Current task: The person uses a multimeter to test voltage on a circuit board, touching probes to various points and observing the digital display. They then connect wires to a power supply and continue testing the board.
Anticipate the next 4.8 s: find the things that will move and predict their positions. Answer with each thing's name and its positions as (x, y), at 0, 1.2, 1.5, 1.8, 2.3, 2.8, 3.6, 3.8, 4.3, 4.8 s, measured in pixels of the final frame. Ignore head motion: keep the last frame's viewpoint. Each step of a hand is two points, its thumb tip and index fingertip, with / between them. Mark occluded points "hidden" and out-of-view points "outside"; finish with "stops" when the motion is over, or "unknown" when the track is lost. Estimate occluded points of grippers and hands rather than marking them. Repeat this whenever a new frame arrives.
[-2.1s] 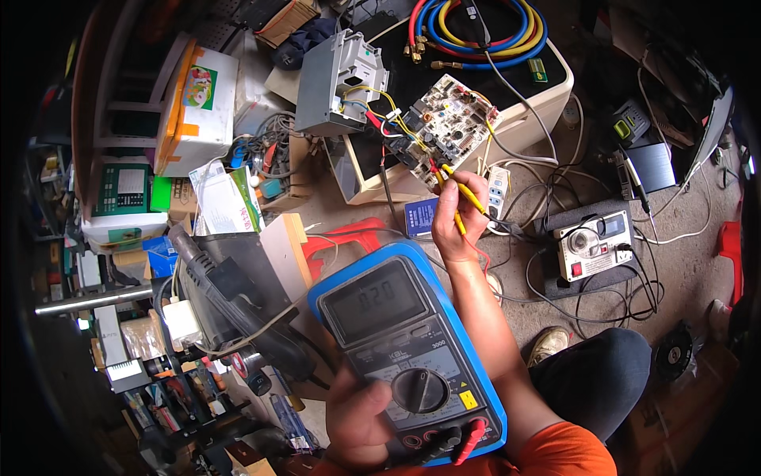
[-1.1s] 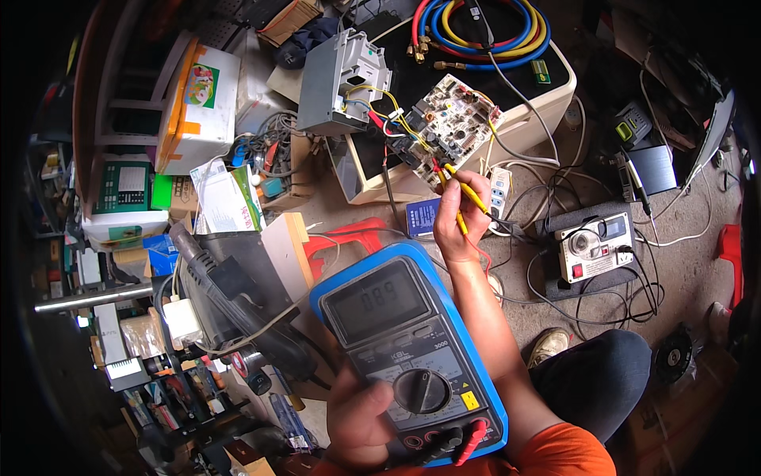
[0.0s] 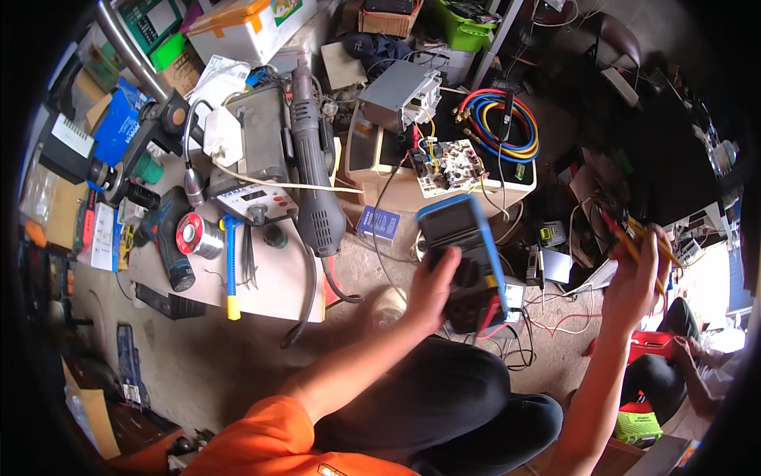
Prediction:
blue digital multimeter: (464, 262) (369, 273) stops
yellow test probe with red lead: (628, 244) (507, 188) (493, 165) (489, 169) (494, 225) (515, 169) (505, 164) (504, 166) (483, 158) (466, 159)
yellow test probe with black lead: (649, 240) (522, 170) (493, 146) (484, 149) (475, 204) (411, 171) (417, 169) (418, 169) (422, 166) (426, 166)
left hand: (452, 250)/(455, 244) (423, 250)/(420, 250) (430, 214)/(429, 215) (426, 215)/(427, 217) (459, 225)/(457, 198) (423, 172)/(417, 166) (426, 170)/(422, 162) (427, 170)/(423, 163) (430, 169)/(427, 162) (433, 169)/(431, 161)
right hand: (651, 238)/(648, 225) (509, 170)/(506, 164) (483, 147)/(479, 143) (476, 154)/(473, 147) (469, 219)/(472, 214) (502, 172)/(503, 164) (489, 163)/(494, 164) (488, 163)/(493, 165) (470, 161)/(473, 158) (455, 165)/(458, 160)

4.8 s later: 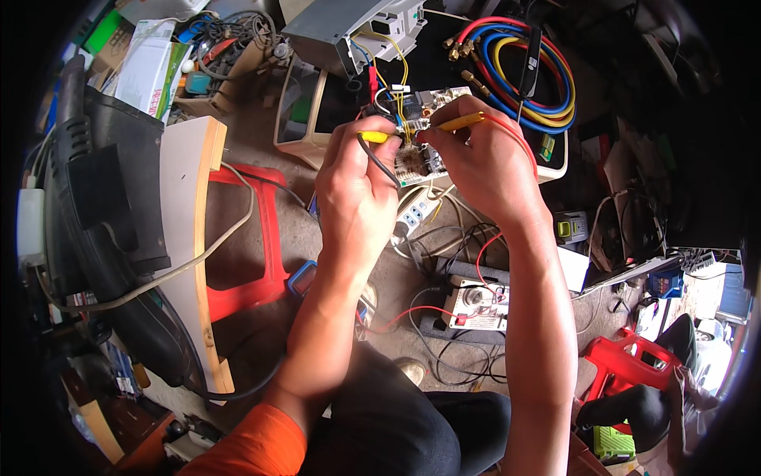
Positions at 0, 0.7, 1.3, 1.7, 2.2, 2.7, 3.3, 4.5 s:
yellow test probe with red lead: (455, 124) (463, 118) (474, 108) (475, 109) (474, 107) (461, 107) (474, 122) (444, 107)
yellow test probe with black lead: (377, 137) (412, 130) (447, 124) (451, 123) (455, 122) (459, 121) (439, 108) (425, 82)
left hand: (392, 142)/(386, 128) (406, 146)/(412, 123) (427, 150)/(427, 120) (421, 150)/(426, 120) (429, 150)/(428, 119) (423, 139)/(427, 110) (427, 134)/(402, 96) (397, 188)/(398, 189)
right hand: (434, 134)/(440, 123) (441, 124)/(443, 116) (448, 125)/(447, 111) (449, 122)/(449, 114) (447, 121)/(448, 112) (455, 127)/(444, 107) (443, 130)/(434, 108) (417, 116)/(426, 112)

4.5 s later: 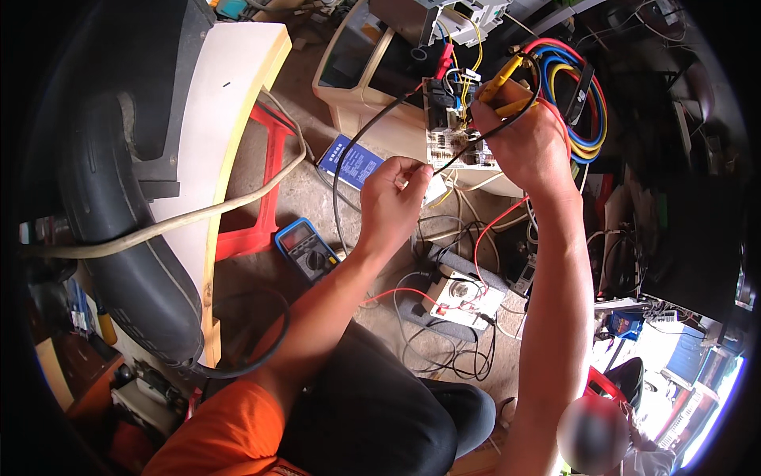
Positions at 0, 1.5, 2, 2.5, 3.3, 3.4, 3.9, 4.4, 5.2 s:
yellow test probe with red lead: (509, 109) (512, 104) (493, 80) (473, 57) (456, 72) (455, 77) (485, 92) (565, 140) (533, 138)
yellow test probe with black lead: (499, 80) (501, 73) (508, 85) (465, 38) (444, 53) (442, 59) (477, 63) (551, 98) (511, 98)
left hand: (428, 168)/(425, 169) (428, 167)/(424, 167) (422, 166)/(419, 162) (396, 155)/(395, 153) (387, 150)/(384, 155) (389, 151)/(386, 156) (396, 156)/(394, 162) (418, 174)/(411, 175) (423, 172)/(415, 175)
right hand: (482, 108)/(488, 107) (479, 102)/(486, 103) (483, 102)/(478, 96) (463, 108)/(459, 103) (448, 101)/(445, 101) (443, 94)/(446, 101) (469, 95)/(468, 101) (527, 116)/(519, 100) (498, 121)/(490, 106)

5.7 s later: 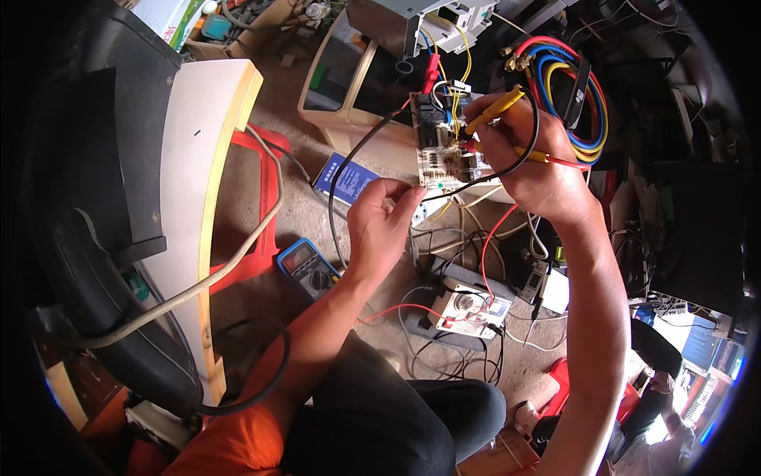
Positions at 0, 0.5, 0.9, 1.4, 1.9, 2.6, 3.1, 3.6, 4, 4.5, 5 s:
yellow test probe with red lead: (521, 152) (522, 150) (517, 141) (522, 142) (526, 141) (520, 140) (499, 126) (523, 125) (514, 124) stops
yellow test probe with black lead: (493, 111) (493, 109) (482, 100) (486, 101) (490, 99) (484, 92) (459, 91) (469, 88) (477, 85) stops
left hand: (420, 191)/(411, 193) (421, 189)/(412, 191) (422, 189)/(414, 191) (426, 187)/(420, 185) (429, 186)/(420, 184) (421, 188)/(416, 186) (414, 275)/(409, 273) (421, 333)/(445, 323) (435, 327)/(448, 316) (432, 327)/(452, 318) (428, 327)/(451, 317)
right hand: (486, 129)/(471, 113) (485, 131)/(474, 114) (475, 126)/(469, 114) (479, 126)/(472, 117) (478, 116)/(470, 109) (473, 118)/(466, 113) (463, 107)/(462, 112) (459, 99)/(457, 113) (472, 106)/(465, 100) stops

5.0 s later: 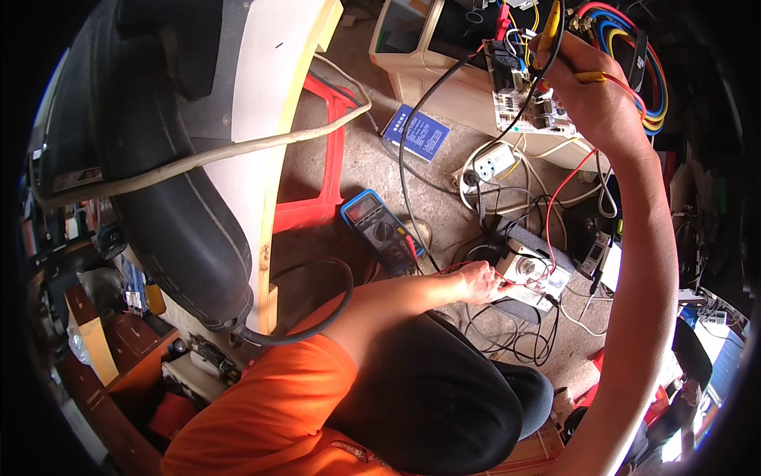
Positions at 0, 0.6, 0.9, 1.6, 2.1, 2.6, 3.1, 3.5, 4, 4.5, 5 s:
yellow test probe with red lead: (585, 77) (588, 80) (587, 81) (574, 76) (594, 70) (609, 103) (602, 96) (597, 90) (570, 58) (577, 46) (552, 58)
yellow test probe with black lead: (548, 35) (551, 33) (550, 38) (527, 36) (522, 24) (532, 38) (526, 39) (520, 37) (521, 31) (528, 20) (530, 44)
left hand: (486, 293)/(509, 285) (489, 293)/(511, 283) (490, 294)/(510, 287) (501, 52)/(501, 37) (526, 34)/(524, 29) (536, 49)/(535, 33) (531, 46)/(531, 29) (527, 50)/(524, 27) (521, 44)/(521, 24) (523, 28)/(524, 12) (513, 47)/(500, 22)
right hand: (543, 54)/(542, 54) (544, 57)/(545, 60) (542, 59)/(540, 57) (530, 65)/(525, 47) (548, 55)/(548, 55) (581, 92)/(591, 90) (575, 84)/(580, 94) (570, 80)/(577, 91) (542, 65)/(560, 73) (553, 55)/(553, 59) (541, 13)/(537, 30)

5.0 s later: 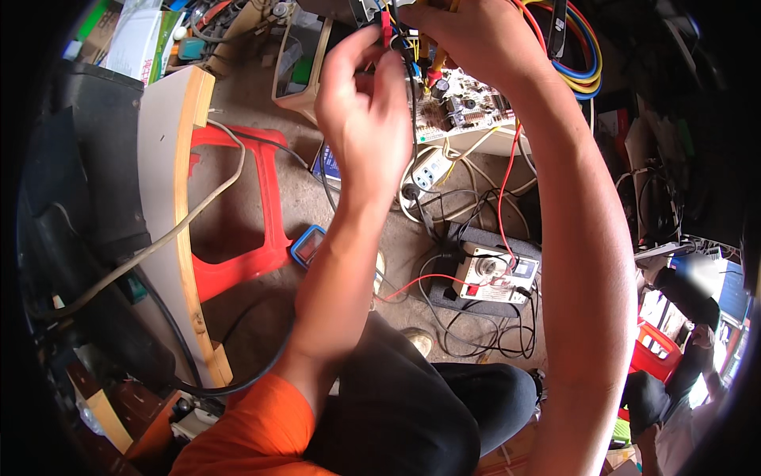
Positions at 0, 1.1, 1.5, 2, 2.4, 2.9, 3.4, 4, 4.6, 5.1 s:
blue digital multimeter: (309, 248) (309, 248) (309, 248) (309, 248) (309, 248) (309, 248) (309, 248) (309, 248) (309, 248) (336, 270)
yellow test probe with red lead: (441, 52) (438, 73) (453, 53) (454, 51) (453, 50) (456, 50) (472, 52) (486, 41) (667, 224) (608, 326)
yellow test probe with black lead: (414, 45) (423, 59) (436, 36) (438, 35) (437, 34) (440, 32) (461, 13) (464, 7) (699, 198) (634, 307)
left hand: (396, 54)/(379, 32) (456, 299)/(479, 292) (461, 296)/(484, 283) (460, 293)/(484, 282) (456, 292)/(483, 284) (458, 294)/(480, 283) (454, 292)/(484, 283) (460, 308)/(471, 297) (338, 283)/(337, 283) (352, 254)/(350, 254)
right hand: (414, 7)/(422, 26) (424, 11)/(437, 28) (439, 10)/(445, 37) (442, 9)/(446, 34) (440, 11)/(447, 37) (441, 10)/(449, 34) (442, 18)/(448, 28) (448, 3)/(449, 15) (719, 261)/(702, 198) (663, 321)/(648, 288)

